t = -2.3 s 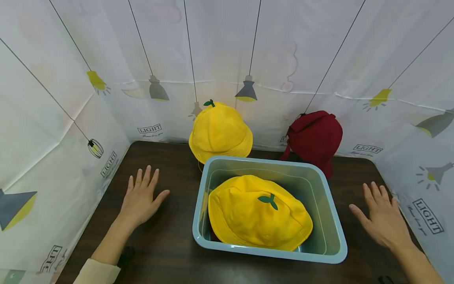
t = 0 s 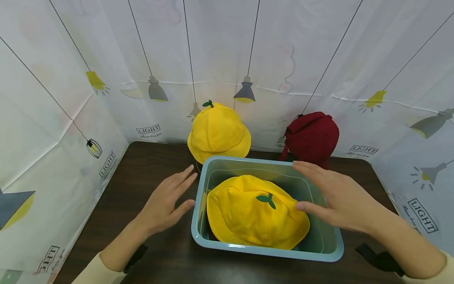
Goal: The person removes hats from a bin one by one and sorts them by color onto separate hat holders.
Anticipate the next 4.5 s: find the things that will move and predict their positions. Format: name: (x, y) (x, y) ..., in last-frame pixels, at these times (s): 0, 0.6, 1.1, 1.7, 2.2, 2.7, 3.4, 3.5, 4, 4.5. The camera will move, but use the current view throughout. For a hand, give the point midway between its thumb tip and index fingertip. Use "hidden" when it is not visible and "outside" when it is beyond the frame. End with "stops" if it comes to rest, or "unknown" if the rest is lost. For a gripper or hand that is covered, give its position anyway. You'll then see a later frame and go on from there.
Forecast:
yellow bucket hat with green sprout: (257, 212) (257, 212) (257, 212) (257, 212) (260, 210) (264, 203) (269, 187) (268, 183) (264, 162) (260, 138)
right hand: (297, 184) (279, 191) (271, 194) (271, 193) (273, 189) (282, 177) (285, 155) (286, 151) (286, 124) (282, 96)

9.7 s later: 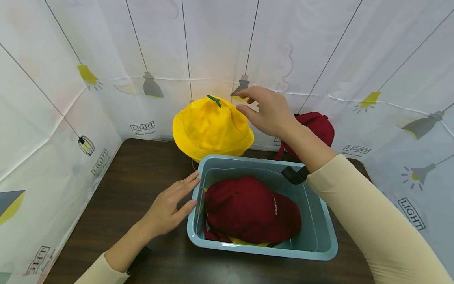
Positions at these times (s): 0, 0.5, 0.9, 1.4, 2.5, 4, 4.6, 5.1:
right hand: (243, 104) (256, 113) (259, 125) (261, 145) (251, 179) (247, 199) (249, 200) (252, 200)

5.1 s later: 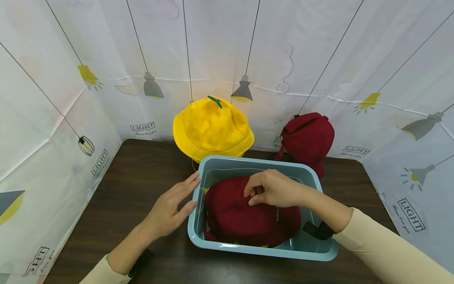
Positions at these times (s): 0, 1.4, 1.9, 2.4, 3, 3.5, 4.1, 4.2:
dark red baseball cap: (250, 211) (253, 200) (258, 197) (268, 182) (283, 159) (303, 139) (320, 126) (322, 123)
right hand: (253, 200) (266, 186) (273, 181) (290, 164) (312, 136) (334, 114) (352, 98) (354, 95)

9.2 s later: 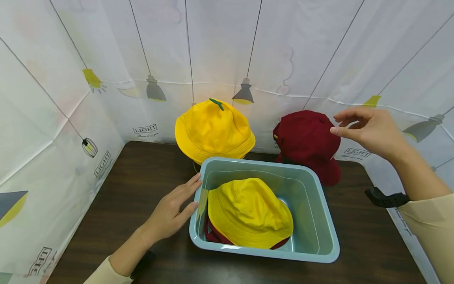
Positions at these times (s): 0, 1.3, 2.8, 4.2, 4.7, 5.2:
right hand: (337, 126) (310, 148) (267, 175) (262, 187) (262, 185) (264, 182)

